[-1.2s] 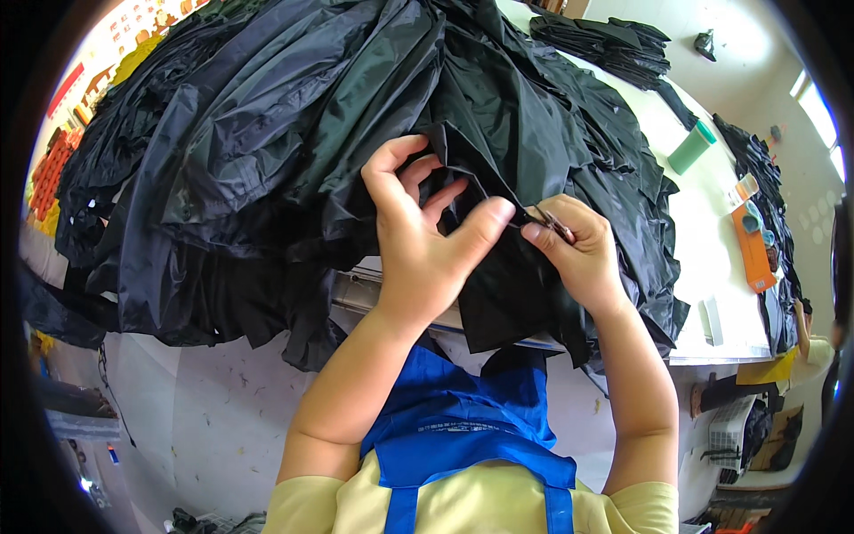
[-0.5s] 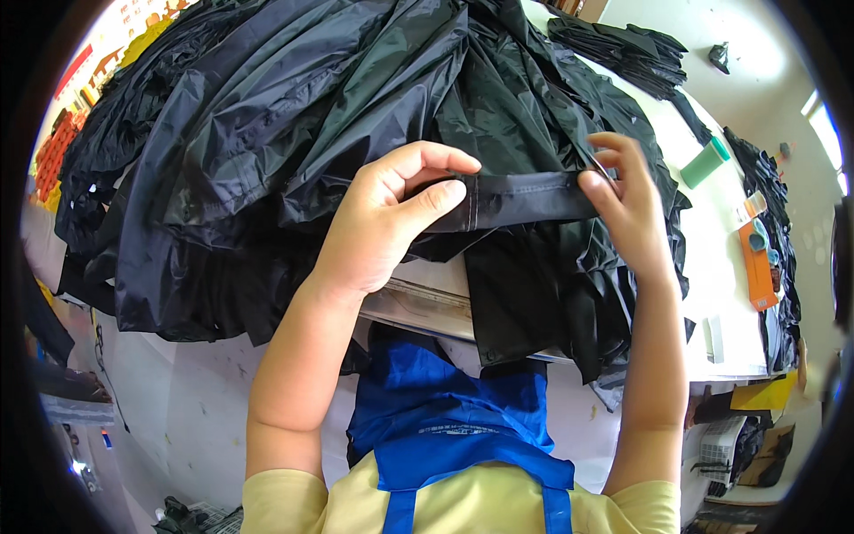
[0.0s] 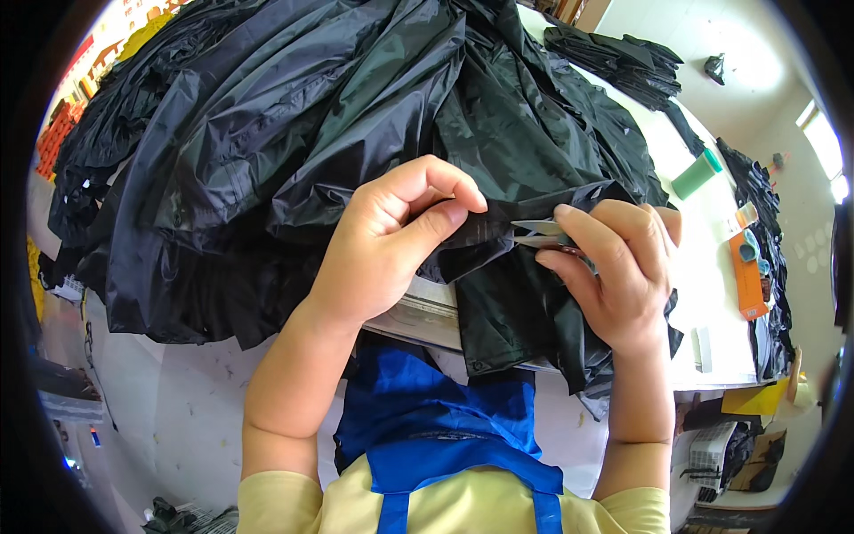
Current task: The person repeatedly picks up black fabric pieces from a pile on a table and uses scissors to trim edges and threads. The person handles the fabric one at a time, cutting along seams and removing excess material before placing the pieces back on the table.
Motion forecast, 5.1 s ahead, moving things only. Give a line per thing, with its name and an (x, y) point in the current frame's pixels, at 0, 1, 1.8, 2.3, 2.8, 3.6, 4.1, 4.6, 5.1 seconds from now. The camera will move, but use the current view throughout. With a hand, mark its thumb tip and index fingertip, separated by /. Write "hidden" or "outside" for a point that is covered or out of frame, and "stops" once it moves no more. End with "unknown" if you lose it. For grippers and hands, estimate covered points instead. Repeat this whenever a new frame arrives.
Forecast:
metal thread snips: (547, 235) (541, 239) (508, 246) (523, 339) (501, 281) (533, 352) (552, 347) (585, 292) (580, 308)
black nylon garment: (514, 167) (510, 163) (511, 168) (511, 198) (500, 201) (388, 178) (455, 207) stops
black nylon garment: (507, 318) (507, 318) (507, 318) (507, 318) (507, 318) (507, 318) (540, 326) (562, 341) (573, 342)
left hand: (465, 211)/(477, 203) (459, 221)/(478, 223) (466, 225)/(485, 219) (442, 275)/(441, 289) (437, 269)/(421, 288) (346, 273)/(330, 212) (488, 348)/(480, 336) (499, 305)/(493, 292) (522, 315)/(521, 297)
right hand: (550, 258)/(566, 216) (535, 261)/(550, 218) (519, 267)/(532, 229) (536, 312)/(535, 293) (492, 310)/(513, 275) (536, 362)/(532, 327) (557, 353)/(551, 321) (558, 300)/(558, 297) (552, 310)/(552, 299)

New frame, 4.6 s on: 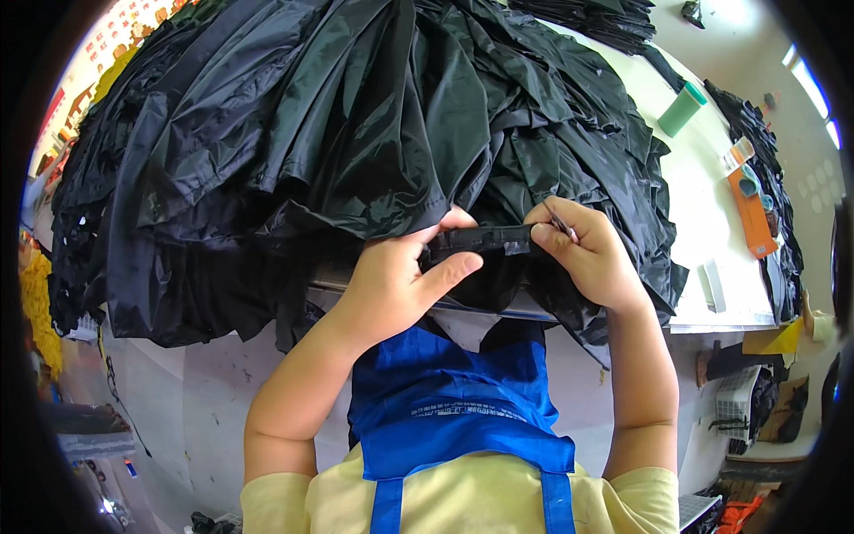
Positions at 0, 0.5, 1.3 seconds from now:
metal thread snips: (562, 226) (558, 243) (528, 250)
left hand: (464, 247)/(458, 236) (491, 255)/(489, 237) (454, 226)/(474, 227)
right hand: (532, 237)/(534, 235) (528, 249)/(526, 237) (525, 271)/(535, 232)

